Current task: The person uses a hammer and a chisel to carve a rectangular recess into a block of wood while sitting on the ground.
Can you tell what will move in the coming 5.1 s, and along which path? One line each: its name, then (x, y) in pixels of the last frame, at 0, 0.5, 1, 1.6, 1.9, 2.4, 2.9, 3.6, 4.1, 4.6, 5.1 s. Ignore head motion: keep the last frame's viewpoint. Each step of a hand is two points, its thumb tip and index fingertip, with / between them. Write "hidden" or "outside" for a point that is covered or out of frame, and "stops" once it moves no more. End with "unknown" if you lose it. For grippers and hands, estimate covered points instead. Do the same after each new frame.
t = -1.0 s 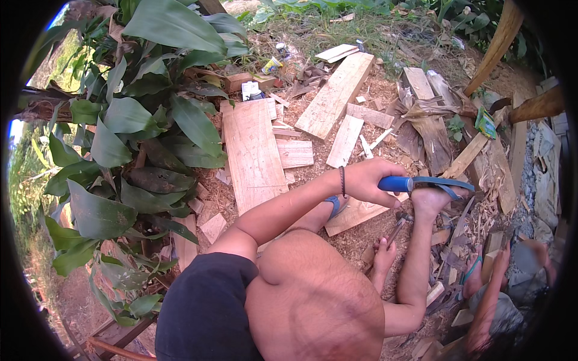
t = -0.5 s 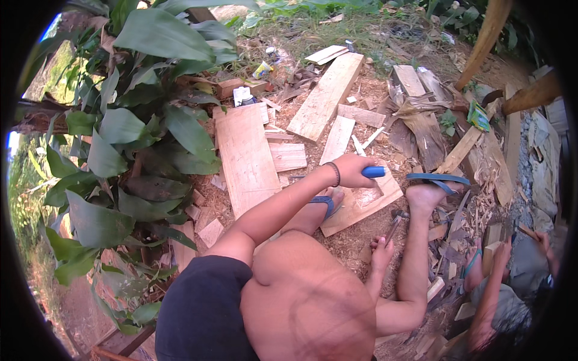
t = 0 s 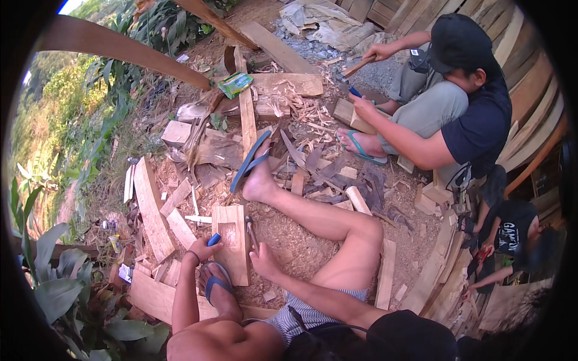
blue-handled chisel: (212, 241) (214, 241) (194, 206) (219, 204) (225, 204) (226, 203) (227, 200) (161, 230) (167, 291) (187, 302) (188, 303)
wooden-handled hammer: (253, 236) (259, 238) (271, 231) (265, 235) (266, 220) (246, 157) (247, 167) (244, 191) (221, 200) (227, 200) (182, 206)
wood block with rectangular recess: (231, 244) (231, 244) (231, 244) (231, 244) (231, 244) (231, 244) (231, 244) (231, 244) (235, 241) (235, 247) (200, 248)
left hand: (222, 245)/(215, 248) (222, 246)/(216, 246) (199, 190)/(198, 188) (231, 199)/(224, 193) (238, 201)/(230, 188) (238, 197)/(227, 186) (237, 197)/(226, 186) (167, 220)/(161, 218) (173, 289)/(171, 294) (193, 300)/(182, 296) (191, 301)/(189, 305)
right hand: (252, 252)/(257, 246) (256, 255)/(258, 250) (268, 246)/(268, 242) (265, 251)/(265, 247) (265, 235)/(265, 229) (254, 162)/(251, 157) (256, 162)/(255, 156) (245, 203)/(248, 203) (224, 211)/(231, 208) (230, 209)/(236, 208) (211, 238)/(195, 205)

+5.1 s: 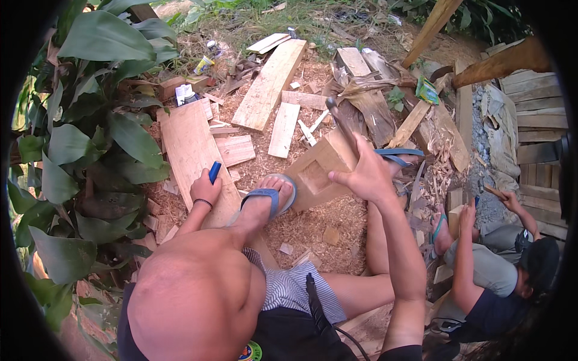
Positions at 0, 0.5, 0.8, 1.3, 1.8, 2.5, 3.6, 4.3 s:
blue-handled chisel: (213, 175) (217, 175) (220, 176) (214, 166) (189, 144) (243, 156) (306, 165) (234, 140)
wooden-handled hammer: (343, 125) (248, 150) (271, 170) (355, 219) (376, 209) (326, 238) (336, 221) (338, 235)
wood block with rectangular recess: (321, 171) (266, 109) (274, 120) (345, 188) (350, 191) (317, 191) stops
left hand: (219, 177)/(212, 177) (222, 178)/(215, 177) (223, 180)/(215, 179) (219, 175)/(213, 175) (210, 174)/(208, 175) (264, 148)/(259, 146) (313, 162)/(308, 153) (236, 132)/(232, 126)
right hand: (335, 175)/(351, 136) (279, 142)/(270, 134) (290, 152)/(283, 139) (343, 219)/(373, 212) (353, 211)/(373, 211) (326, 230)/(317, 226) (325, 233)/(336, 221) (247, 272)/(237, 268)

